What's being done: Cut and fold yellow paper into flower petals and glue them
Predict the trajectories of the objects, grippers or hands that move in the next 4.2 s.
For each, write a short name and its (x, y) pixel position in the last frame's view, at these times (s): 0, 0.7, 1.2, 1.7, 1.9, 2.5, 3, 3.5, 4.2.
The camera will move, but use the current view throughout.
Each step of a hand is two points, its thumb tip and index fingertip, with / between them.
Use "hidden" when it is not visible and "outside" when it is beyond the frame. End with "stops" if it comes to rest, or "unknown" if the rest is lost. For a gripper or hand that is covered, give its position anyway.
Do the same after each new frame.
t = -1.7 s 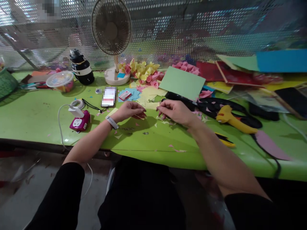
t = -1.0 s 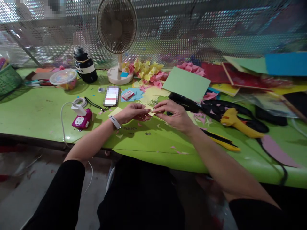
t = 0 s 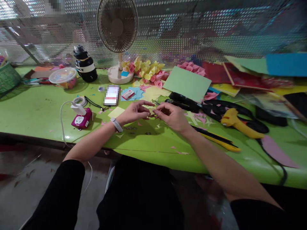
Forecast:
black-handled scissors: hidden (170, 106) (170, 106) (170, 106) (170, 106) (170, 106) (168, 109) (167, 108) (160, 109)
yellow paper petal stack: (152, 112) (153, 111) (154, 115) (153, 114) (153, 114) (153, 113) (150, 112) (149, 108) (149, 105)
left hand: (150, 115)/(153, 106) (151, 114)/(154, 107) (153, 115)/(154, 109) (156, 118)/(151, 120) (155, 118)/(152, 120) (155, 117)/(150, 119) (150, 108)/(148, 110) (150, 108)/(147, 110) (148, 102)/(146, 105)
right hand: (152, 112)/(155, 114) (155, 108)/(159, 112) (152, 112)/(158, 117) (152, 112)/(159, 117) (152, 112)/(159, 116) (151, 112)/(156, 119) (175, 116)/(177, 111) (175, 116)/(178, 115) (158, 117)/(163, 116)

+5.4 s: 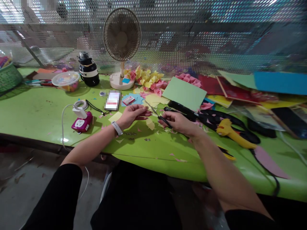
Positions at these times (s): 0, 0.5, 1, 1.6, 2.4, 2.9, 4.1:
black-handled scissors: (159, 116) (159, 116) (159, 116) (158, 117) (159, 116) (164, 113) hidden
yellow paper petal stack: (149, 111) (149, 111) (148, 110) (148, 111) (148, 112) (149, 112) (155, 115)
left hand: (147, 107)/(147, 110) (147, 107)/(147, 110) (146, 107)/(146, 109) (147, 109)/(147, 111) (146, 111)/(146, 112) (146, 109)/(146, 110) (153, 115)/(154, 112)
right hand: (155, 123)/(162, 123) (155, 123)/(162, 123) (154, 123)/(162, 124) (155, 123)/(161, 124) (157, 122)/(163, 123) (166, 119)/(170, 118) (155, 117)/(155, 116)

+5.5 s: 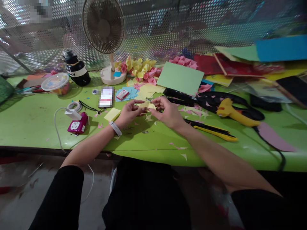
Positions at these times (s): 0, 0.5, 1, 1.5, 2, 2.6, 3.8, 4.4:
black stapler: (179, 97) (179, 97) (179, 97) (179, 97) (179, 97) (179, 97) (154, 127) (155, 126)
yellow paper petal stack: (148, 106) (146, 107) (146, 108) (147, 108) (147, 108) (139, 106) (139, 119) (141, 123)
left hand: (147, 108)/(144, 104) (146, 108)/(145, 111) (146, 108)/(145, 110) (146, 109)/(144, 111) (146, 110)/(144, 111) (140, 106)/(137, 106) (138, 119)/(137, 121) (143, 124)/(138, 122)
right hand: (147, 110)/(150, 105) (148, 109)/(150, 102) (149, 108)/(151, 103) (149, 107)/(150, 103) (149, 108)/(150, 103) (170, 92)/(172, 86) (155, 127)/(152, 118) (131, 104)/(137, 101)

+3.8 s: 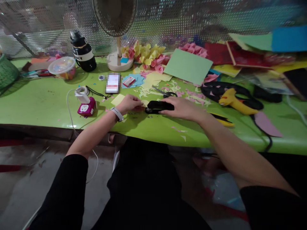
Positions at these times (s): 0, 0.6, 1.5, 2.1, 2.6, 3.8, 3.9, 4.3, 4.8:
yellow paper petal stack: (145, 104) (148, 108) (148, 108) (148, 108) (148, 108) hidden hidden hidden (152, 107)
left hand: (144, 105)/(143, 105) (148, 108)/(144, 107) (147, 108)/(144, 107) (147, 108)/(144, 107) (148, 109)/(144, 107) (168, 98)/(167, 102) (165, 97)/(169, 95) (146, 108)/(145, 104) (148, 110)/(147, 106)
right hand: (159, 112)/(157, 104) (138, 89)/(143, 88) (141, 93)/(142, 93) (142, 93)/(142, 94) (142, 93)/(142, 95) (138, 100)/(137, 95) (140, 98)/(139, 94) (144, 91)/(142, 95) (157, 110)/(156, 108)

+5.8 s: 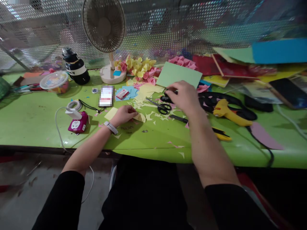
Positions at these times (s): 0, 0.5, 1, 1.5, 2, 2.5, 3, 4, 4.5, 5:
black stapler: (172, 97) (182, 99) stops
square yellow paper stack: (111, 114) (111, 114) (111, 114) (111, 114) (111, 114) (111, 114) (111, 114) (111, 114) (114, 106) (132, 96)
left hand: (138, 114)/(136, 115) (135, 108)/(135, 107) (145, 110)/(145, 110) (145, 112)/(143, 111) (144, 108)/(142, 109) (145, 106)/(141, 113) (138, 100)/(137, 110) (113, 95)/(109, 98) (111, 113)/(108, 109) (129, 101)/(131, 93)
right hand: (165, 92)/(164, 90) (147, 104)/(147, 106) (143, 100)/(144, 100) (140, 102)/(144, 102) (143, 101)/(144, 97) (144, 95)/(148, 102) (153, 93)/(158, 100) (169, 89)/(168, 90) (181, 82)/(180, 84) (162, 112)/(165, 110)

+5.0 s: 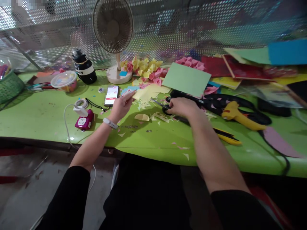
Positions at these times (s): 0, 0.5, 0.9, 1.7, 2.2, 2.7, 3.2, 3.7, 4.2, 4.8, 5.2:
black-handled scissors: (164, 106) (168, 99) (159, 90) (148, 101) stops
square yellow paper stack: (138, 95) (139, 99) (139, 100) (127, 92) (125, 92) (126, 91) (126, 92) (126, 92) (126, 92) (127, 94) (129, 96)
left hand: (134, 100)/(136, 92) (137, 100)/(133, 90) (139, 100)/(135, 97) (136, 97)/(134, 96) (133, 96)/(132, 95) (134, 96)/(133, 95) (134, 96)/(133, 95) (134, 96)/(133, 95) (134, 97)/(132, 96) (135, 98)/(134, 97) (137, 100)/(135, 98)
right hand: (167, 112)/(170, 111) (166, 104)/(169, 102) (147, 101)/(157, 95) (145, 110)/(149, 107) (143, 111)/(146, 110) (142, 110)/(146, 110) (143, 110)/(146, 110) (143, 111)/(146, 110) (143, 110)/(149, 110) stops

